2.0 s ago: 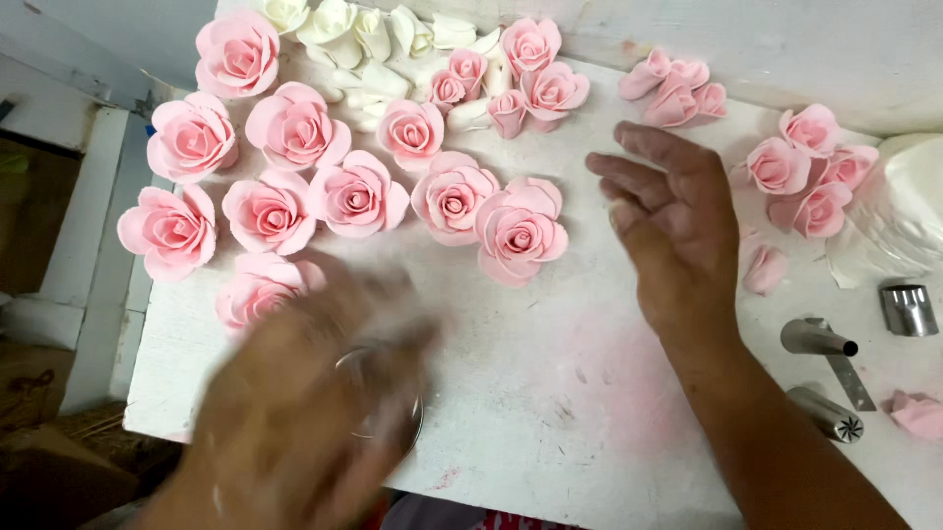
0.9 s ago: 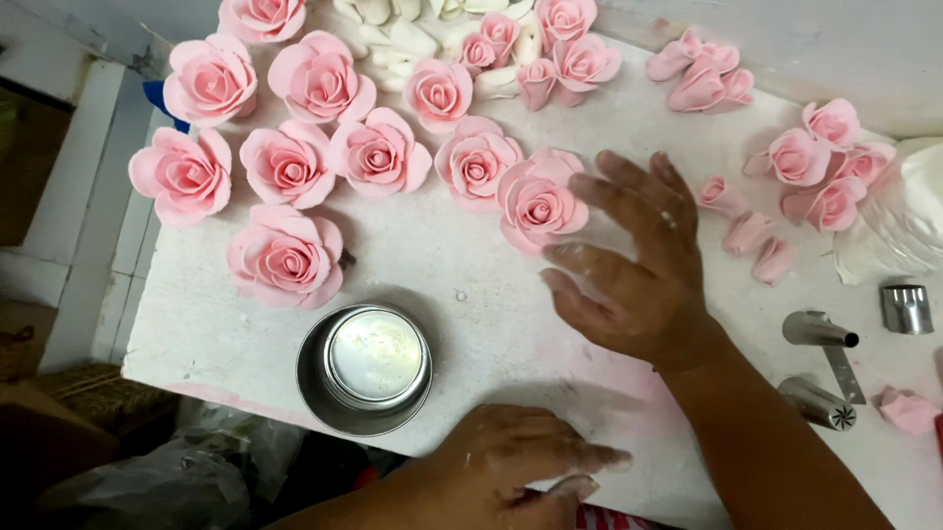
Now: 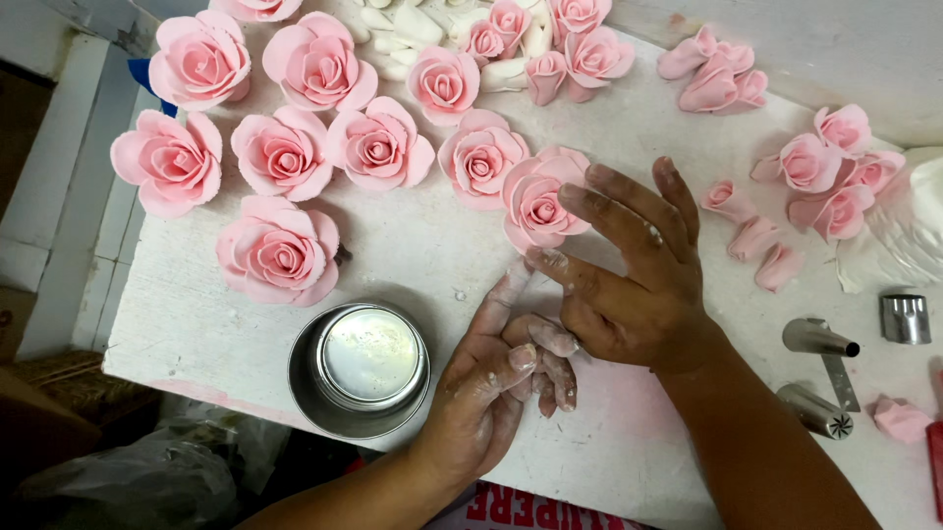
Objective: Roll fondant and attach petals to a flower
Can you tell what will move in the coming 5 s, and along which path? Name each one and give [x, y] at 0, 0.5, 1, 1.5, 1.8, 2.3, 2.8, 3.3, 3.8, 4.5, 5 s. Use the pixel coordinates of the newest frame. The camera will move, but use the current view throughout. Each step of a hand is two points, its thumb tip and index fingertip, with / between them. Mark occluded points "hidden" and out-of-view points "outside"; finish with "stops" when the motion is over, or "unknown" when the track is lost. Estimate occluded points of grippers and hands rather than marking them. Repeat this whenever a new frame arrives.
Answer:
pink fondant piece: [900, 418] [900, 418] [900, 418] [900, 418] [918, 423] outside [672, 428] [673, 414] [673, 400] hidden hidden
left hand: [528, 355]/[531, 258] [531, 357]/[534, 260] [528, 352]/[533, 267] [521, 355]/[524, 266] [572, 396]/[559, 402] [635, 454]/[651, 466] [694, 466]/[702, 416] [645, 393]/[636, 375] [672, 428]/[680, 367] [644, 417]/[650, 395] [649, 387]/[651, 370]
right hand: [592, 266]/[532, 257] [582, 267]/[540, 248] [505, 275]/[512, 166] [574, 273]/[612, 160] outside outside [763, 441]/[738, 383] [666, 405]/[699, 312] [908, 437]/[847, 289] [769, 452]/[788, 302] [731, 459]/[789, 335]

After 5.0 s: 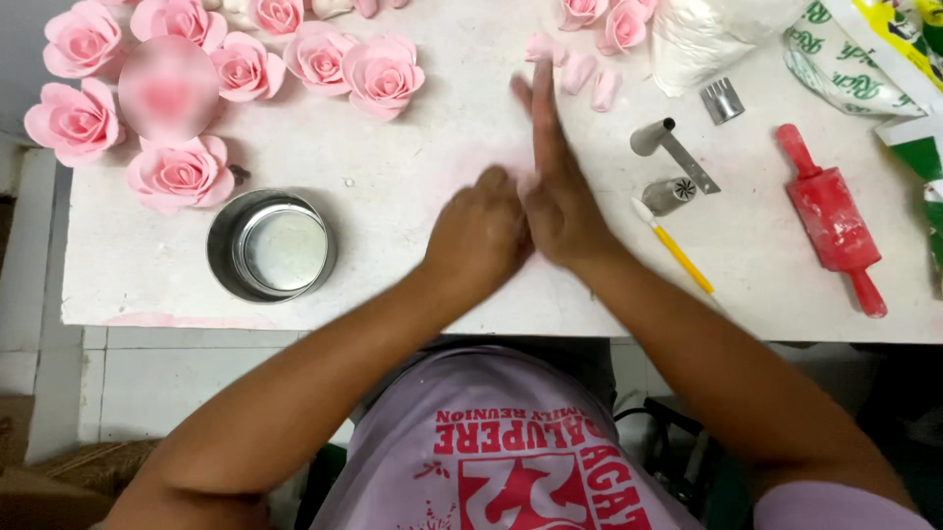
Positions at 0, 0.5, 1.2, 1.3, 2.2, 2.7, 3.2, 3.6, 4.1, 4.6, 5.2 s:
pink fondant piece: hidden hidden hidden hidden hidden hidden hidden [525, 255] hidden hidden [519, 196]
left hand: [528, 216]/[524, 200] [549, 209]/[545, 157] [527, 258]/[519, 251] [527, 266]/[531, 256] [510, 262]/[518, 246] [540, 247]/[532, 238] [510, 245]/[512, 232] [539, 259]/[538, 242] [506, 259]/[506, 255] [530, 228]/[526, 214] [527, 209]/[512, 162]
right hand: [527, 174]/[542, 72] [616, 125]/[613, 38] [506, 256]/[521, 130] [547, 241]/[563, 115] [506, 229]/[540, 113] [544, 196]/[554, 96] [527, 176]/[546, 76] [573, 185]/[561, 93] [496, 229]/[519, 105] [526, 183]/[537, 77] [635, 120]/[615, 55]

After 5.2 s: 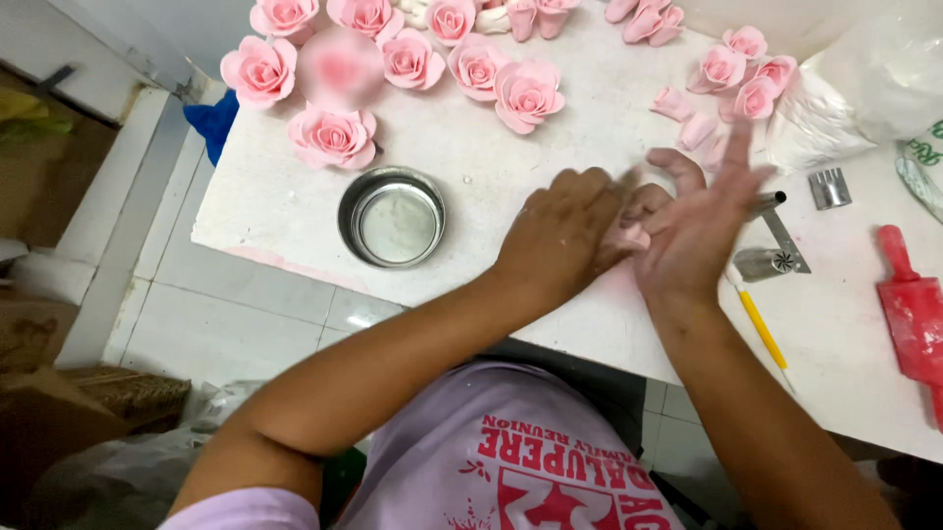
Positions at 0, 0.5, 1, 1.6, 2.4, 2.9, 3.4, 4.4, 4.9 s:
pink fondant piece: [634, 236] [632, 240] [630, 245] hidden hidden [639, 252] [621, 271] [640, 282] [650, 288]
red rolling pin: [914, 327] [914, 327] [914, 327] [914, 327] [914, 327] [914, 327] [914, 327] [750, 292] [758, 263]
left hand: [630, 251]/[623, 206] [610, 252]/[615, 238] [633, 262]/[614, 229] [600, 293]/[594, 290] [610, 260]/[603, 255] [622, 280]/[626, 241] [608, 283]/[621, 254] [647, 311]/[665, 267] [645, 314]/[657, 270]
right hand: [764, 193]/[742, 134] [614, 211]/[651, 120] [784, 191]/[744, 135] [607, 277]/[631, 175] [621, 219]/[654, 132] [780, 197]/[731, 136] [740, 255]/[770, 167] [770, 342]/[758, 312] [764, 312]/[773, 272]

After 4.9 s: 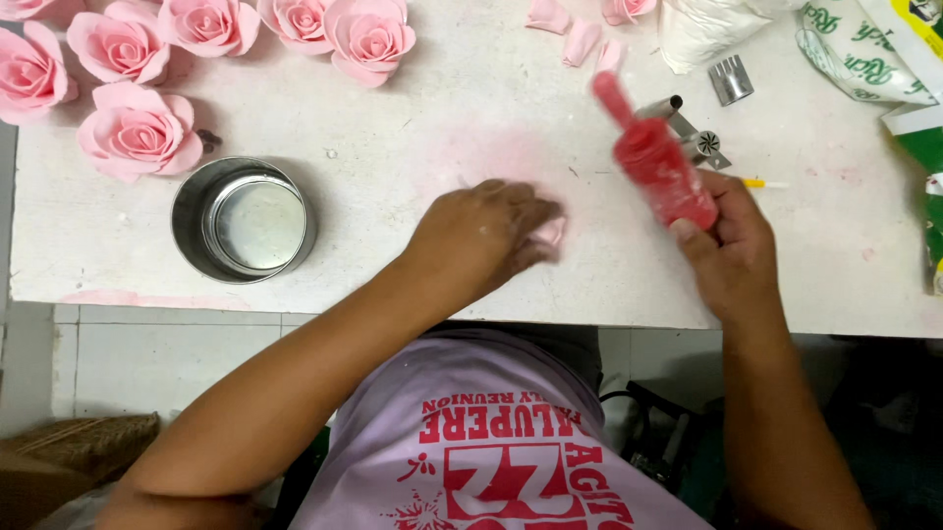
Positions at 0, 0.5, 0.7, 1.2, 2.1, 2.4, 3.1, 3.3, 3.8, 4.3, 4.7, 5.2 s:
pink fondant piece: [548, 231] [518, 197] [549, 215] [550, 217] [551, 220] [551, 220] [566, 243] [519, 230] [436, 164] [423, 152] [518, 209] [513, 206]
red rolling pin: [665, 175] [631, 175] [639, 167] [567, 231] [559, 257] [610, 196] [627, 191] [627, 191] [627, 191] [627, 191] [626, 176] [542, 229]
left hand: [552, 259]/[558, 207] [521, 230]/[518, 169] [555, 233]/[562, 189] [543, 157]/[564, 90] [541, 204]/[547, 132] [528, 140]/[529, 65] [577, 239]/[585, 212] [528, 227]/[536, 176] [439, 155]/[428, 122] [444, 152]/[433, 115] [502, 194]/[506, 143] [471, 204]/[467, 123]
right hand: [677, 227]/[682, 182] [644, 225]/[659, 168] [646, 219]/[665, 163] [593, 260]/[595, 199] [576, 282]/[599, 205] [614, 237]/[639, 185] outside [700, 7]/outside [652, 108]/[680, 40] [488, 305]/[501, 212] [632, 221]/[639, 191] [572, 272]/[586, 207]

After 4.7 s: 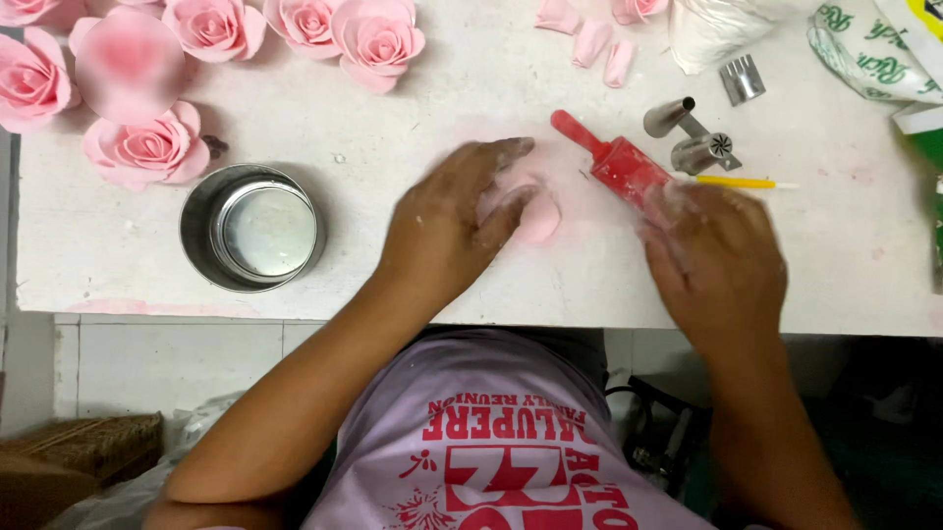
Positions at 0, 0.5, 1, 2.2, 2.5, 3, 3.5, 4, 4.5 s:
pink fondant piece: [530, 215] [525, 211] [519, 208] [547, 192] [566, 181] [559, 209] [534, 217] [534, 217] [533, 231]
red rolling pin: [638, 180] [554, 233] [523, 246] [628, 153] [707, 140] [659, 150] [539, 277] [544, 254] [536, 299]
left hand: [514, 200]/[519, 148] [484, 210]/[482, 130] [476, 190]/[492, 118] [537, 199]/[527, 188] [541, 236]/[557, 188] [556, 250]/[571, 171] [475, 225]/[505, 153] [471, 202]/[515, 125] [511, 257]/[533, 198]
right hand: [644, 226]/[653, 196] [583, 277]/[599, 212] [560, 267]/[561, 193] [663, 209]/[669, 152] [726, 194]/[707, 158] [680, 202]/[665, 174] [572, 300]/[570, 245] [589, 248]/[572, 194] [552, 323]/[567, 276]

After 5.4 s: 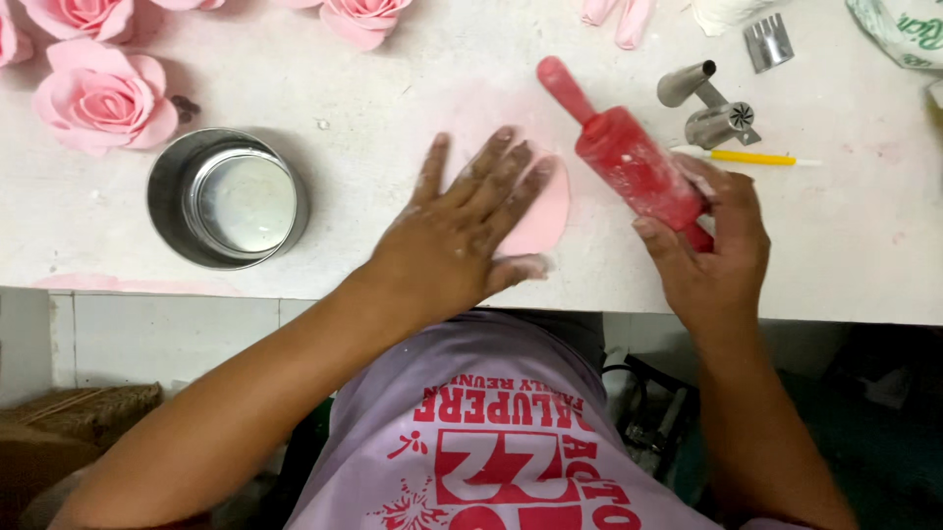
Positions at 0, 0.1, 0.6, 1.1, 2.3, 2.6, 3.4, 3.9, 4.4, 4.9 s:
pink fondant piece: [536, 211] [507, 144] [507, 144] [507, 144] [507, 144] [507, 144] [507, 144] [507, 144] [507, 144] [535, 145]
red rolling pin: [638, 168] [607, 202] [571, 162] [720, 138] [854, 150] stops
metal star piping tip: [719, 124] [719, 124] [719, 124] hidden [565, 124] [543, 129] [659, 147] [548, 171] [521, 170] [647, 199]
left hand: [545, 267]/[551, 167] [500, 238]/[493, 143] [518, 81]/[527, 1] [556, 233]/[563, 134] [512, 234]/[513, 177] [511, 231]/[513, 176] [516, 229]/[518, 174] [463, 206]/[485, 159] [474, 218]/[488, 193] [551, 236]/[520, 114]
right hand: [640, 222]/[684, 168] [617, 247]/[646, 198] [623, 136]/[611, 114] [721, 193]/[734, 135] [572, 155]/[576, 101] [546, 151]/[548, 107] [648, 168]/[676, 137] [557, 198]/[560, 149] [517, 186]/[522, 151] [637, 221]/[663, 189]

